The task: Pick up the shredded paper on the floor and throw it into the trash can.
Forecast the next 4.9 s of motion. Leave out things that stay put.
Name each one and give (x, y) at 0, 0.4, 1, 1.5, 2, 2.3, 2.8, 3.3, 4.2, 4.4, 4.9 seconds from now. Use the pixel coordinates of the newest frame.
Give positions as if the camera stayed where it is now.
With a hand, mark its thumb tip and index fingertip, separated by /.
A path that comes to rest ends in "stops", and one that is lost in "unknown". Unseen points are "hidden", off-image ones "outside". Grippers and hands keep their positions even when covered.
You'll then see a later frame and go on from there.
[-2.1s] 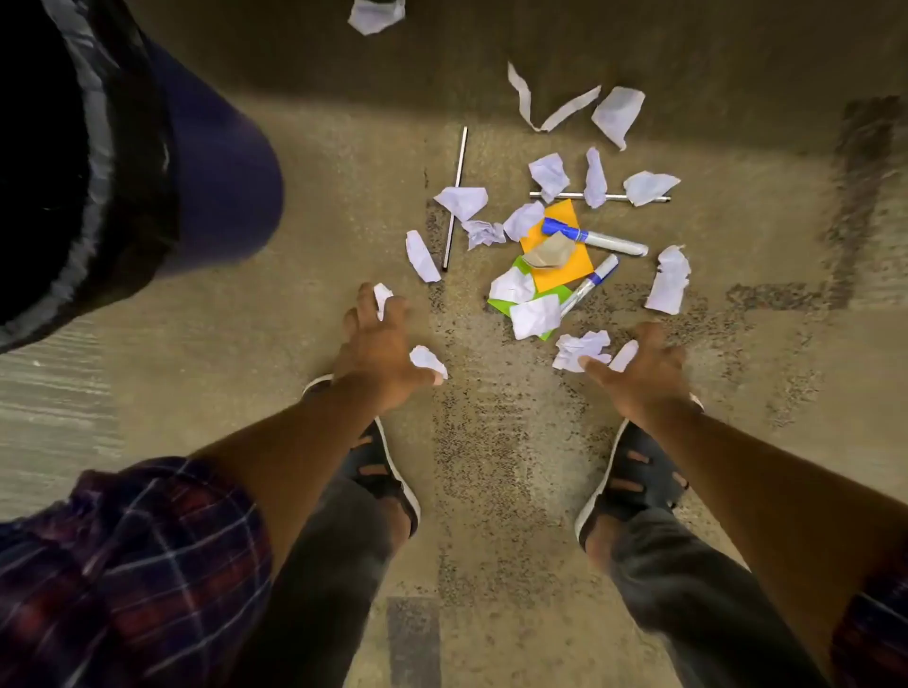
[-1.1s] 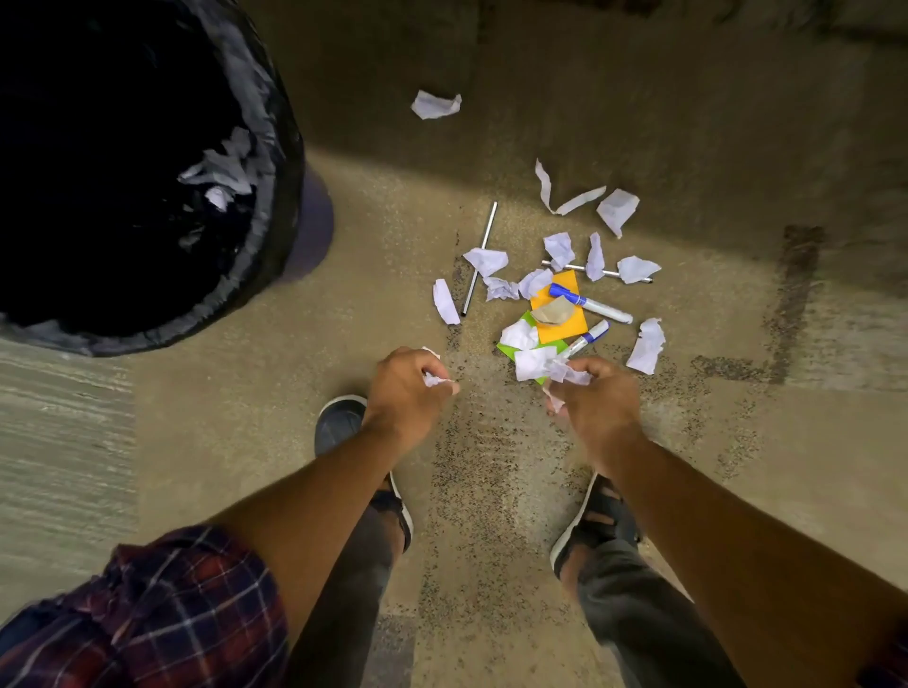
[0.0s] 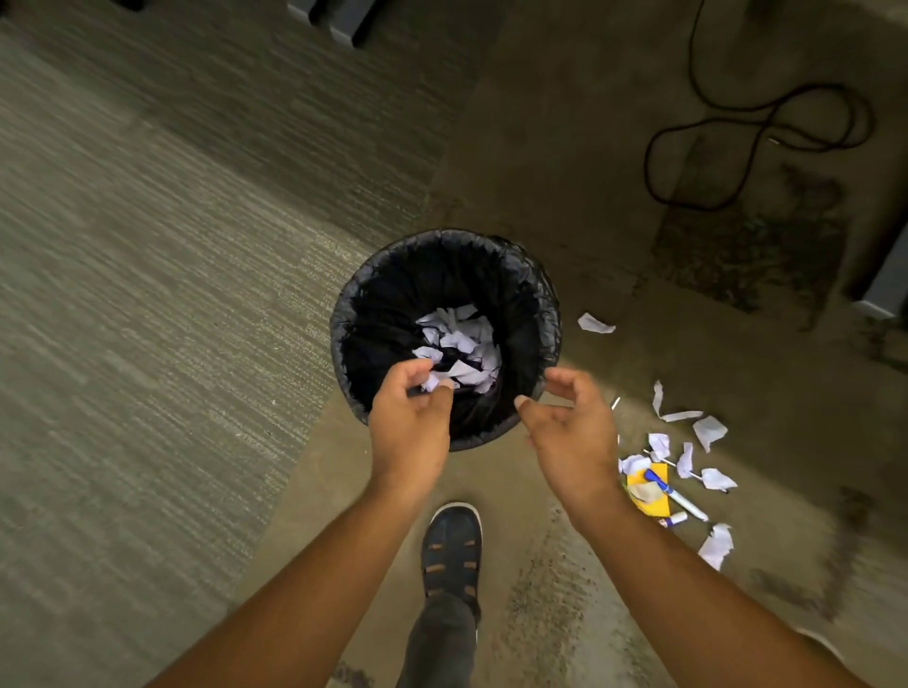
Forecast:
oblong white paper scrap: (717, 546) (717, 546) (717, 546) (715, 537) (724, 544) (743, 542) (707, 489) (540, 387) hidden hidden hidden
triangular white paper scrap: (606, 438) (606, 438) (606, 438) (606, 438) (607, 442) (604, 443) (589, 466) (455, 388) hidden hidden hidden
left hand: (449, 380)/(440, 362) (593, 474)/(588, 448) (572, 456)/(552, 442) (567, 449)/(571, 448) (603, 450)/(602, 429) (606, 443)/(602, 444) (582, 450)/(603, 449) (441, 381)/(448, 360) (554, 383)/(551, 356) (614, 388)/(619, 363) (612, 372)/(620, 353)
right hand: (523, 403)/(545, 375) (646, 511)/(658, 474) (723, 547)/(746, 539) (708, 546)/(718, 518) (726, 544)/(725, 543) (737, 536)/(747, 540) (702, 478)/(721, 480) (536, 384)/(537, 363) (609, 408)/(618, 375) (663, 422)/(671, 388) (669, 447)/(666, 408)

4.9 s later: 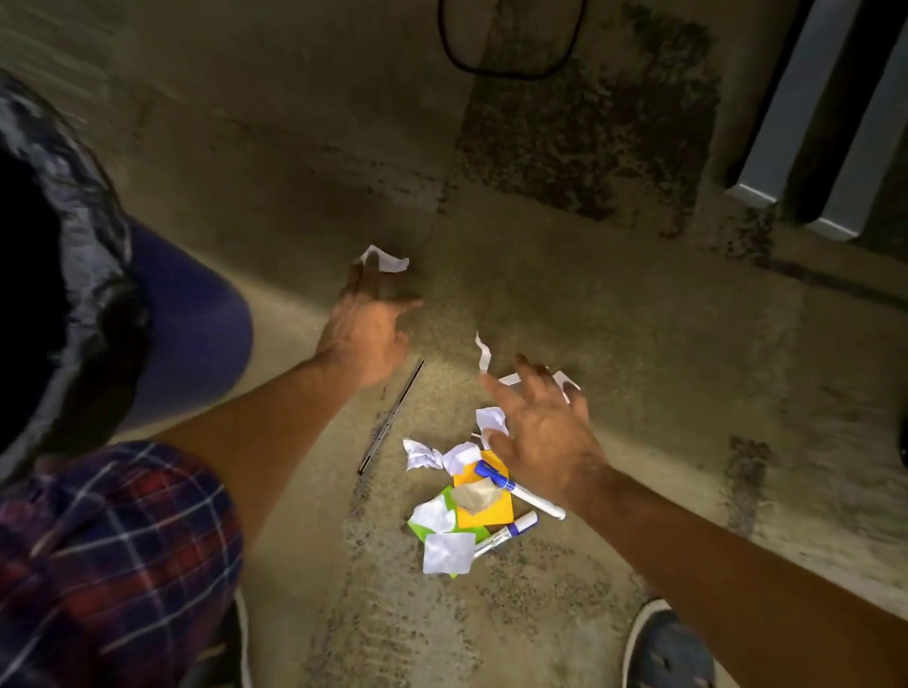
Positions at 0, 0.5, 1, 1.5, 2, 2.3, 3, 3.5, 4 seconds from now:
folded white paper scrap: (386, 260) (374, 276) hidden hidden hidden hidden hidden hidden hidden
long white paper strip: (488, 366) (488, 366) (531, 362) (672, 423) (605, 487) (596, 498) (559, 541) (126, 382) outside
wide white paper scrap: (566, 383) (566, 383) (566, 383) (566, 383) (566, 383) (544, 394) (557, 395) (297, 283) (297, 283)
crumpled white paper scrap: (421, 454) (421, 454) (421, 454) (432, 452) (436, 446) (424, 448) (380, 454) outside hidden
crumpled white paper scrap: (461, 457) (461, 457) (461, 457) (461, 457) (461, 457) (463, 454) (409, 453) outside hidden
left hand: (404, 328)/(419, 298) (382, 306)/(388, 292) (419, 440)/(427, 403) (422, 456)/(427, 446) (435, 449)/(437, 463) (479, 458)/(449, 456) (406, 464)/(401, 454) outside outside
right hand: (487, 429)/(484, 371) (460, 407)/(478, 354) (538, 378)/(535, 361) (597, 396)/(596, 393) (541, 406)/(579, 380) (543, 409)/(558, 387) (546, 424)/(544, 419) (90, 366)/(24, 375) outside

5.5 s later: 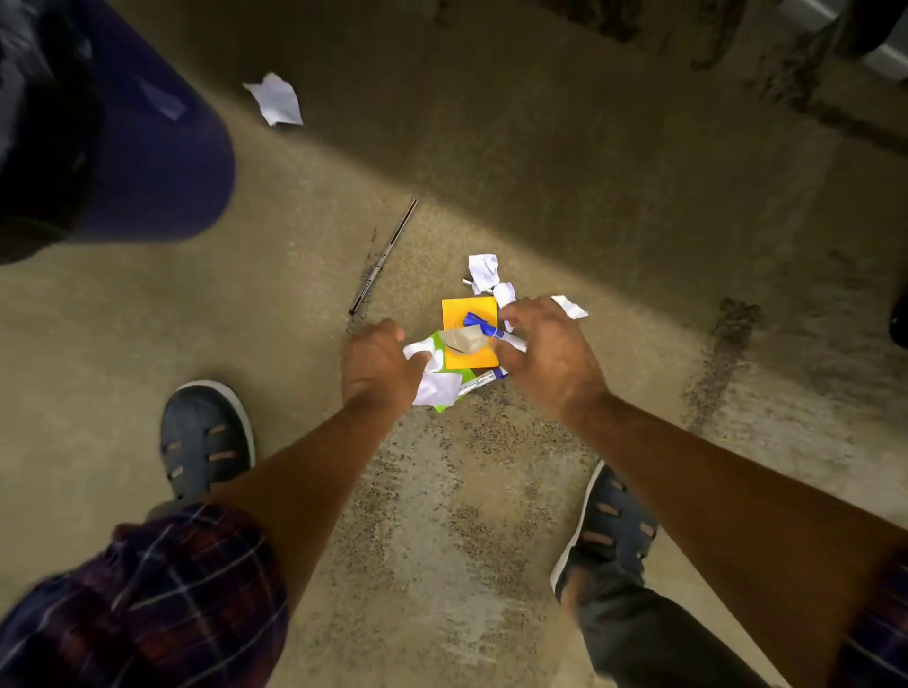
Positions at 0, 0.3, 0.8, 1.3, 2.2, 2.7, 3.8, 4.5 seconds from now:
brown paper scrap: (464, 339) (464, 339) (450, 344) hidden hidden hidden (608, 323) outside
crumpled white paper scrap: (482, 271) (482, 271) (482, 271) (482, 271) (484, 266) (459, 246) hidden hidden
narrow white paper scrap: (504, 294) (504, 294) (504, 294) (504, 294) (504, 294) (504, 294) (476, 307) outside
crumpled white paper scrap: (570, 306) (570, 306) (570, 306) (570, 306) (570, 306) (571, 296) (622, 269) hidden
left hand: (426, 352)/(403, 341) (400, 350)/(394, 356) (398, 373)/(402, 363) (438, 393)/(424, 386) (495, 264)/(459, 271) (470, 252)/(463, 257) (478, 282)/(466, 281) outside
right hand: (498, 347)/(500, 322) (463, 354)/(469, 325) (452, 349)/(456, 346) (515, 290)/(520, 300) (560, 313)/(582, 292) (571, 296)/(578, 302) (611, 271)/(609, 262) outside

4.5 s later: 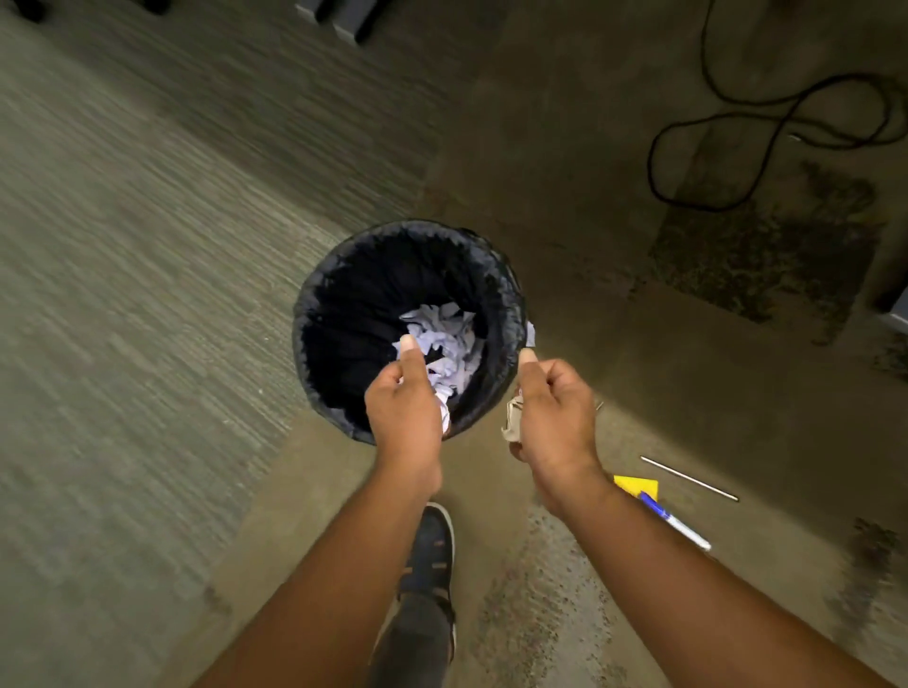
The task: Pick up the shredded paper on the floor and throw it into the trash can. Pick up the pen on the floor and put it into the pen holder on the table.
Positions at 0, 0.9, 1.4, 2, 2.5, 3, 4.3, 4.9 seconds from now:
wide white paper scrap: (531, 335) (531, 335) (531, 335) (529, 328) (570, 392) (501, 342) hidden hidden
left hand: (405, 337)/(433, 387) (440, 321)/(460, 330) (574, 376)/(572, 364) (533, 345)/(527, 332) (569, 392)/(574, 386) (497, 342)/(498, 328) (589, 445)/(574, 438) (574, 453)/(576, 452)
right hand: (525, 351)/(524, 390) (542, 343)/(539, 333) (660, 404)/(656, 396) (692, 446)/(687, 435) (683, 439)/(677, 431) (692, 441)/(684, 433) (710, 488)/(706, 477) (691, 479)/(699, 469)

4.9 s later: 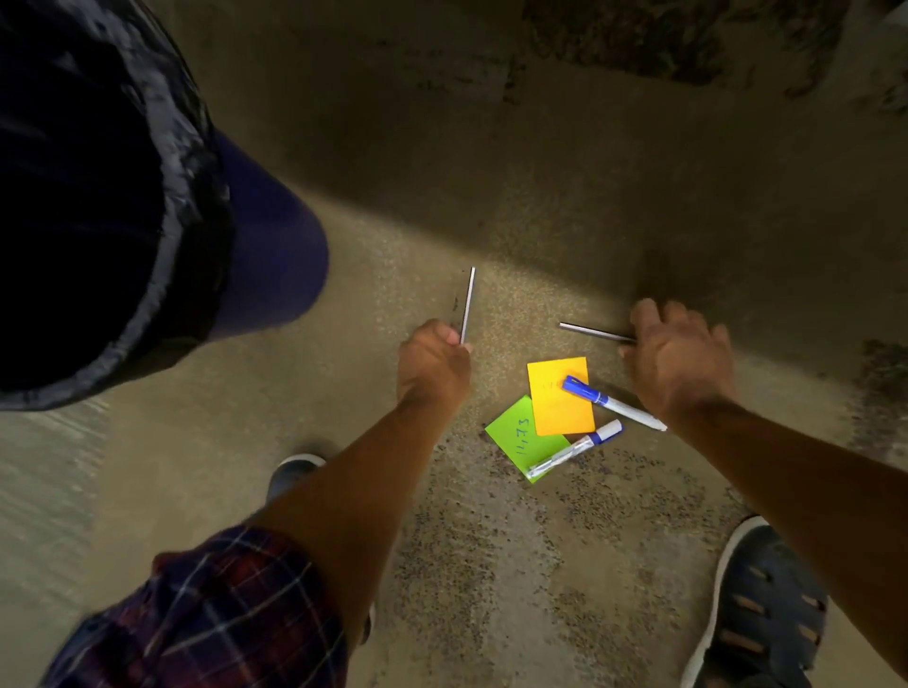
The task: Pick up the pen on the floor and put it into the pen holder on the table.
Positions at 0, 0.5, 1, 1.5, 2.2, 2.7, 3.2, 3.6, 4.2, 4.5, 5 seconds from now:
thin silver pen: (464, 329) (479, 350) (360, 144) hidden hidden hidden hidden hidden hidden hidden hidden
thin silver pen: (619, 336) (601, 330) (560, 81) hidden hidden hidden hidden hidden hidden hidden hidden
left hand: (460, 345)/(460, 343) (485, 377)/(486, 361) unknown
right hand: (628, 343)/(637, 326) (619, 341)/(607, 318) unknown

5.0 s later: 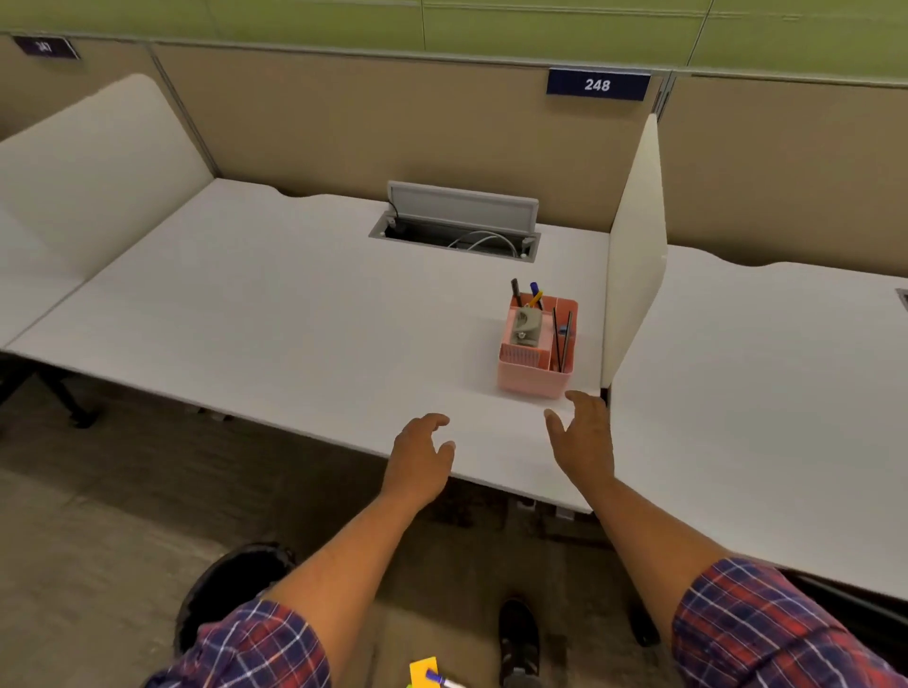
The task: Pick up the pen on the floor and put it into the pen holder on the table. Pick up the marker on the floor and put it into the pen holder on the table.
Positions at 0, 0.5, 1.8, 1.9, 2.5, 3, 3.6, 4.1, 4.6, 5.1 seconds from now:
white marker with blue cap: (448, 682) (448, 682) (456, 682) (456, 681) (440, 678) (414, 640) (399, 597) (478, 508) (530, 410) (568, 266)
labelled white marker with blue cap: outside outside outside outside outside (386, 654) (357, 624) (463, 517) (532, 397) (558, 237)
left hand: (446, 447)/(443, 423) (331, 661)/(333, 629) outside outside outside/(410, 685) (395, 653)/(396, 641) (371, 624)/(376, 595) (473, 518)/(475, 504) (539, 394)/(538, 353) (565, 241)/(567, 234)
right hand: (548, 420)/(566, 403) (465, 657)/(487, 631) outside/(447, 684) (445, 687)/(448, 686) (429, 685)/(432, 680) (400, 648)/(399, 637) (363, 624)/(383, 618) (477, 495)/(469, 490) (543, 382)/(539, 370) (570, 238)/(575, 233)

